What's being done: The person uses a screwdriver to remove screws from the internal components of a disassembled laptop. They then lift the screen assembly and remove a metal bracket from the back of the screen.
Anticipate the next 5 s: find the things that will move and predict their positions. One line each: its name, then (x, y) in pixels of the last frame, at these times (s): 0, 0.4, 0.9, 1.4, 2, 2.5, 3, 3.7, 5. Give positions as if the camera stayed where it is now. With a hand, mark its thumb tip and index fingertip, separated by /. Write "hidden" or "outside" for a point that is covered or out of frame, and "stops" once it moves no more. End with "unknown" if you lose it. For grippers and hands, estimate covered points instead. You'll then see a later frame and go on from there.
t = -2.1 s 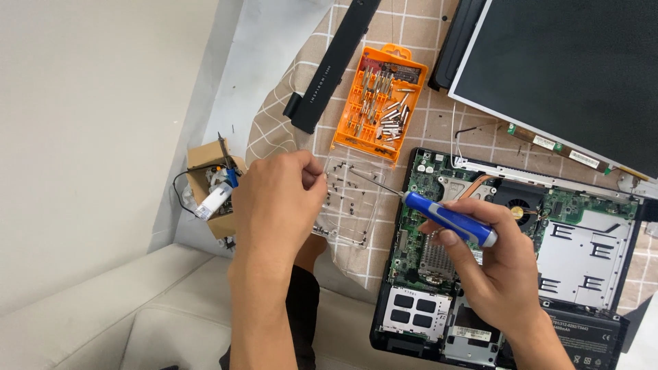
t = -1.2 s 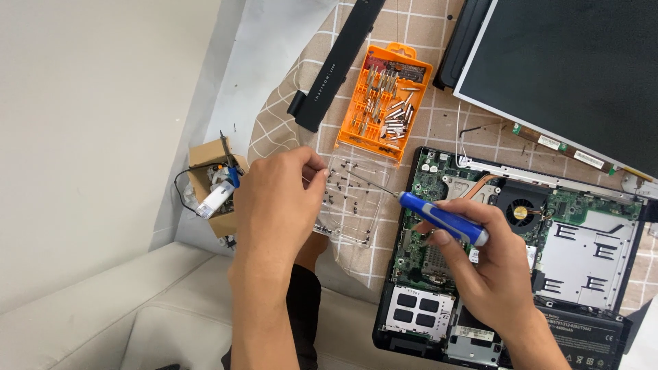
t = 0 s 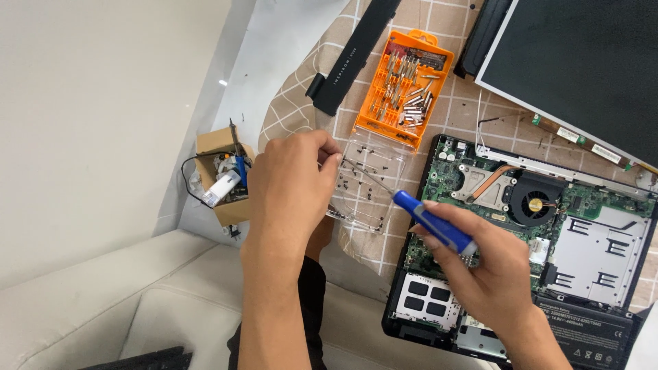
blue and grey screwdriver: (415, 209) (446, 193) (466, 183) (510, 182) (577, 189) (466, 202) (461, 200) (447, 197) (430, 208)
tiny black screw: (343, 157) (353, 160) (366, 153) (394, 152) hidden hidden hidden hidden hidden
left hand: (334, 157)/(338, 157) (346, 169)/(353, 155) (370, 158)/(370, 154) (403, 164)/(404, 146) (448, 217)/(455, 141) (447, 225)/(457, 202) (440, 221)/(454, 203) (441, 228)/(458, 197) (429, 227)/(456, 178)
right hand: (427, 241)/(431, 208) (471, 212)/(461, 188) (502, 201)/(486, 177) (565, 199)/(536, 176) (597, 186)/(588, 172) (440, 209)/(457, 199) (437, 207)/(454, 197) (421, 201)/(467, 202) (446, 215)/(413, 186)

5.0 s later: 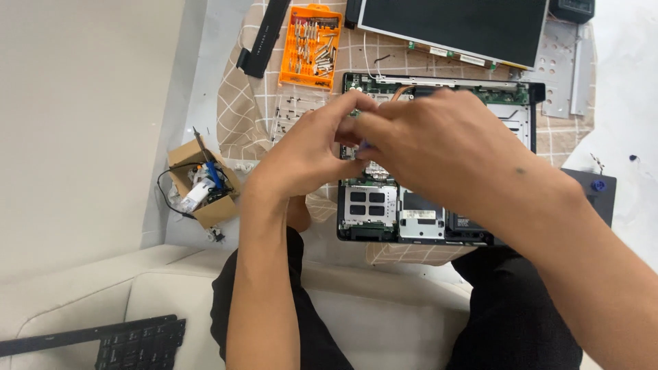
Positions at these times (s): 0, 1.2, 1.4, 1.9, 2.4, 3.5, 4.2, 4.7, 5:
blue and grey screwdriver: (365, 147) (370, 156) (380, 151) (448, 111) (434, 120) (430, 134) (440, 165) (422, 156) (396, 154)
tiny black screw: hidden hidden hidden (356, 131) (313, 132) hidden hidden hidden hidden
left hand: (371, 166)/(380, 122) (382, 175)/(374, 143) (390, 174)/(379, 141) (354, 142)/(356, 129) (312, 136)/(317, 134) (327, 132)/(321, 137) (315, 143)/(303, 150) stops
right hand: (378, 149)/(349, 134) (363, 159)/(385, 140) (363, 159)/(384, 131) (470, 94)/(483, 115) (462, 115)/(459, 120) (450, 127)/(448, 127) (452, 158)/(451, 154) (436, 153)/(433, 142) (400, 155)/(399, 145)

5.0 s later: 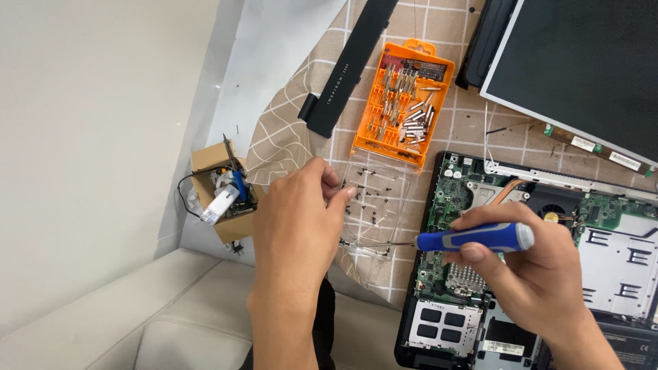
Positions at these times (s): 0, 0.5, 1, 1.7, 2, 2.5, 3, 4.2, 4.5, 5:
blue and grey screwdriver: (456, 241) (469, 230) (447, 232) (440, 231) (437, 235) (436, 232) (441, 229) (482, 183) (491, 181) (466, 194)
left hand: (349, 190)/(334, 195) (343, 186)/(340, 193) (340, 187)/(339, 198) (341, 185)/(337, 195) (340, 186)/(337, 193) (341, 185)/(337, 194) (338, 185)/(337, 195) (380, 200)/(385, 189) (363, 189)/(362, 191) (364, 186)/(364, 192)
right hand: (464, 248)/(462, 226) (491, 245)/(483, 221) (467, 247)/(463, 223) (458, 247)/(456, 218) (454, 257)/(451, 227) (451, 251)/(449, 226) (460, 247)/(458, 219) (536, 176)/(502, 174) (543, 173)/(513, 175) (495, 197)/(480, 183)

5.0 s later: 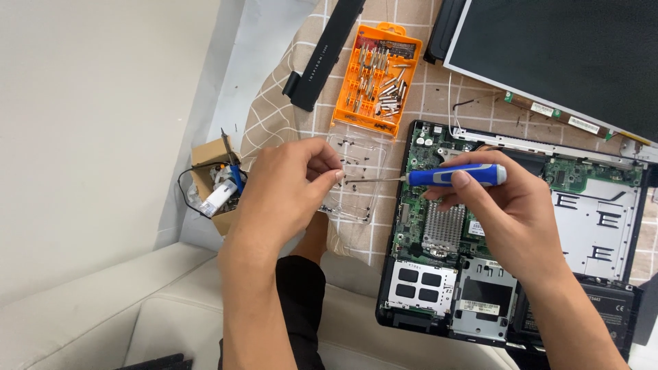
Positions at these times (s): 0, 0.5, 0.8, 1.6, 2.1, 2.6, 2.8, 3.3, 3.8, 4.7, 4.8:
blue and grey screwdriver: (432, 177) (437, 176) (443, 173) (500, 151) (506, 149) (509, 151) (508, 149) (486, 174) (450, 170) (526, 139) (564, 124)
tiny black screw: (345, 182) (348, 181) (345, 179) (379, 134) (382, 134) (390, 144) (388, 139) hidden hidden hidden (409, 156)
left hand: (340, 173)/(341, 178) (341, 185)/(346, 184) (334, 185)/(341, 186) (372, 144)/(382, 128) (381, 148)/(391, 122) (385, 156)/(388, 138) (378, 153)/(384, 130) (439, 193)/(446, 140) (425, 190)/(436, 163) (417, 193)/(421, 148) (405, 174)/(406, 160)
right hand: (456, 177)/(445, 167) (466, 170)/(449, 165) (472, 169)/(458, 164) (554, 158)/(530, 143) (562, 157)/(536, 141) (565, 154)/(540, 138) (559, 158)/(538, 138) (470, 174)/(482, 166) (421, 178)/(438, 170) (525, 122)/(524, 124) (612, 90)/(587, 101)

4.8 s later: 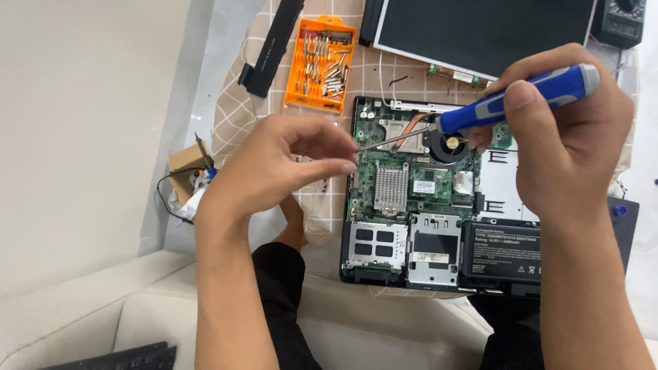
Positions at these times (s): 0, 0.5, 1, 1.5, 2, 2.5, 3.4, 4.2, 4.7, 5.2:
blue and grey screwdriver: (483, 111) (482, 119) (493, 117) (581, 117) outside (614, 147) (581, 158) (620, 123) (592, 121) (579, 119)
open laptop base with motherboard: (458, 197) (458, 197) (458, 197) (458, 197) (472, 212) (473, 198) (502, 243) stops
laptop LCD screen panel: (485, 29) (485, 29) (485, 29) (485, 29) (485, 29) (485, 29) (485, 29) (495, 13) (473, 22) (463, 31)
tiny black screw: (357, 152) (354, 151) (302, 160) hidden hidden hidden hidden hidden hidden hidden
left hand: (356, 168)/(357, 156) (359, 164)/(358, 150) (299, 164)/(296, 168) (288, 176)/(274, 180) (377, 121)/(353, 96) (351, 85)/(344, 81) (334, 76)/(310, 39) (346, 74)/(326, 49) (349, 68)/(325, 53) (349, 77)/(330, 55)
right hand: (512, 78)/(501, 89) (512, 95)/(495, 98) (528, 95)/(514, 99) (614, 85)/(596, 92) outside (557, 155)/(564, 165) (533, 180)/(541, 172) (570, 124)/(570, 105) (545, 119)/(541, 115) (521, 122)/(527, 113)

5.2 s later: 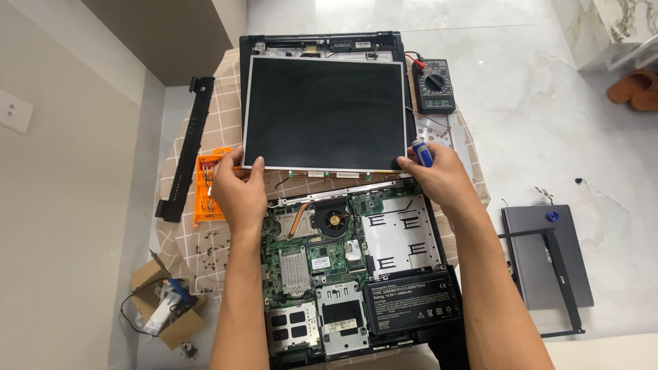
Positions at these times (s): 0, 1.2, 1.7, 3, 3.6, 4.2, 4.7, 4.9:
blue and grey screwdriver: (422, 153) (399, 190) (405, 217) (405, 217) (405, 217) hidden hidden hidden
laptop LCD screen panel: (325, 114) (129, 73) (190, 84) (197, 86) (278, 139) (294, 202) (306, 203) (309, 203)
thin metal hinge bracket: hidden (380, 106) (380, 106) (517, 146) (480, 172) (443, 199) (437, 201) (431, 202)
left hand: (259, 161)/(241, 149) (112, 182)/(127, 163) (121, 183)/(136, 154) (119, 189)/(138, 156) (170, 207)/(191, 177) (184, 242)/(208, 217) (195, 239)/(212, 214) (196, 239)/(215, 213)
right hand: (400, 161)/(407, 152) (389, 203)/(380, 188) (372, 194)/(380, 191) (596, 102)/(589, 115) (515, 104)/(503, 115) (463, 91)/(446, 112) (465, 93)/(449, 114) (466, 95)/(450, 114)

